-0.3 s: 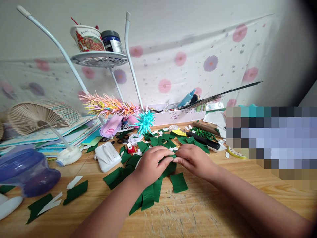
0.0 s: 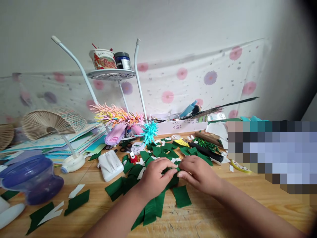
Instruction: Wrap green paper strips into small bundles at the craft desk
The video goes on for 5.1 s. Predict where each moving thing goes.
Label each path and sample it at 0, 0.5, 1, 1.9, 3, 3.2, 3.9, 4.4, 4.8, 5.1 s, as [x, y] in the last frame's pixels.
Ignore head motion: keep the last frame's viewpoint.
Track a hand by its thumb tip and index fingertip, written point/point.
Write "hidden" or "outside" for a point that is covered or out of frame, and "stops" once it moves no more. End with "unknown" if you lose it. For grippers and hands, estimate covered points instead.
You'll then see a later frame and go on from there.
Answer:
left hand: [174, 169]/[178, 170] [171, 165]/[171, 172] [173, 166]/[175, 168] [175, 171]/[177, 174] [174, 169]/[176, 170] [174, 169]/[176, 170] [175, 171]/[175, 165] [171, 166]/[173, 165] [173, 167]/[175, 164] [173, 168]/[175, 172]
right hand: [177, 174]/[180, 174] [181, 169]/[180, 168] [179, 165]/[183, 173] [181, 172]/[181, 174] [180, 168]/[178, 171] [177, 167]/[180, 174] [178, 170]/[181, 175] [178, 168]/[180, 170] [178, 169]/[177, 168] [177, 172]/[177, 171]

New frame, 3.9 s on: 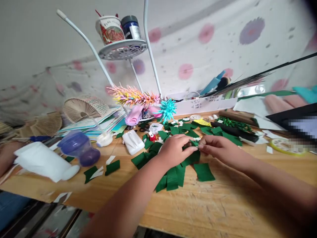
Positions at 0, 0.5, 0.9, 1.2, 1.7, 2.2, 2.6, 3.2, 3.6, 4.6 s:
green crepe paper strip: [193, 151] [193, 148] [194, 148] [195, 150] [195, 150] [184, 139] [185, 136] hidden hidden hidden
left hand: [196, 146]/[196, 141] [191, 141]/[193, 140] [194, 142]/[196, 140] [194, 143]/[196, 147] [195, 143]/[197, 147] [182, 141]/[184, 135] [182, 134]/[184, 132] [182, 132]/[183, 128] [186, 138]/[194, 135] [168, 147]/[169, 136]
right hand: [200, 145]/[203, 150] [200, 143]/[202, 145] [199, 144]/[198, 143] [199, 147]/[198, 146] [198, 145]/[201, 151] [215, 125]/[220, 119] [196, 149]/[195, 146] [204, 136]/[206, 143] [204, 138]/[205, 132] [209, 140]/[206, 134]

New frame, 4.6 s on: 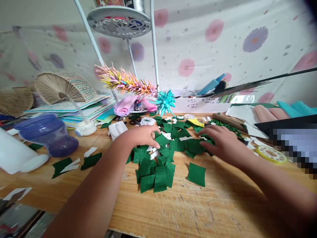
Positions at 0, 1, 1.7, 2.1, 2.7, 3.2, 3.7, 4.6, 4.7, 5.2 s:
left hand: [158, 147]/[160, 135] [169, 146]/[169, 136] [157, 129]/[163, 128] [164, 124]/[165, 119] [187, 152]/[187, 134] [180, 136]/[183, 134] [174, 130]/[172, 134] [172, 141]/[178, 137] [170, 142]/[179, 137] [176, 146]/[184, 142]
right hand: [201, 144]/[199, 137] [190, 159]/[185, 144] [180, 139]/[178, 128] [189, 126]/[191, 132] [201, 143]/[197, 137] [198, 150]/[190, 136] [207, 136]/[203, 134] [205, 140]/[207, 141] [206, 140]/[207, 141] [203, 141]/[202, 143]

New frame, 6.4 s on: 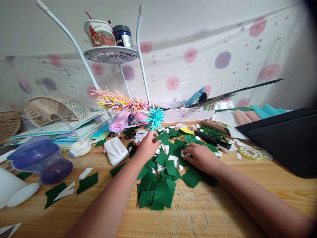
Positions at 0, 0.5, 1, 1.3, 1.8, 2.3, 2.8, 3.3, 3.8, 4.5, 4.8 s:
green crepe paper piece: hidden hidden hidden hidden [166, 147] [172, 153] [170, 153] [167, 151] stops
small white paper bud: hidden [196, 142] [207, 134] [206, 136] [199, 139] [199, 140] [204, 137] [194, 146] hidden hidden hidden
left hand: [160, 141]/[159, 138] [160, 142]/[157, 138] [177, 152]/[178, 146] [173, 159]/[173, 156] [165, 145]/[164, 145] [170, 150]/[174, 147] [167, 146]/[169, 147] [166, 144]/[170, 142] [165, 141]/[166, 138] [165, 142]/[166, 137] [166, 143]/[168, 138]
right hand: [185, 157]/[184, 155] [196, 137]/[197, 144] [203, 137]/[200, 131] [204, 134]/[210, 137] [205, 132]/[203, 143] [196, 139]/[194, 142] [201, 137]/[203, 143] [192, 146]/[200, 157] [202, 141]/[194, 138] [197, 146]/[197, 151] [193, 154]/[204, 162]

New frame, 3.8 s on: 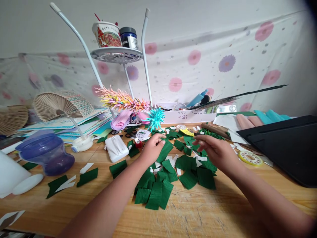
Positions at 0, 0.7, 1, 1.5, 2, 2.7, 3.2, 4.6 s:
green crepe paper piece: [165, 150] [165, 150] [166, 151] [175, 160] [174, 164] [176, 163] [176, 161] [180, 162]
left hand: [165, 141]/[166, 138] [164, 142]/[166, 137] [166, 143]/[168, 138] [175, 154]/[180, 146] [176, 157]/[182, 154] [176, 156]/[181, 155] [178, 152]/[180, 151] [179, 154]/[179, 157]
right hand: [201, 143]/[193, 140] [196, 148]/[196, 152] [192, 155]/[202, 164] [195, 154]/[189, 157] [194, 156]/[192, 160] [190, 159]/[196, 163] [191, 153]/[187, 157] [188, 154]/[198, 164]

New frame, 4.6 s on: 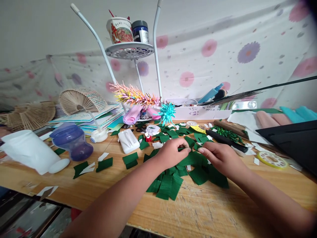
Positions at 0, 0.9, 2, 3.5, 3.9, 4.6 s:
green crepe paper piece: [191, 157] [191, 159] [197, 163] [184, 146] [185, 147] [189, 151]
small white paper bud: hidden hidden [202, 153] [202, 148] [207, 146] [203, 150]
left hand: [189, 149]/[189, 152] [192, 151]/[195, 154] [201, 155]/[200, 156] [186, 142]/[187, 140] [187, 143]/[188, 141] [191, 145]/[192, 143]
right hand: [199, 150]/[210, 160] [194, 156]/[202, 163] [203, 155]/[203, 156] [202, 149]/[200, 151] [205, 145]/[210, 153] [196, 151]/[200, 155]

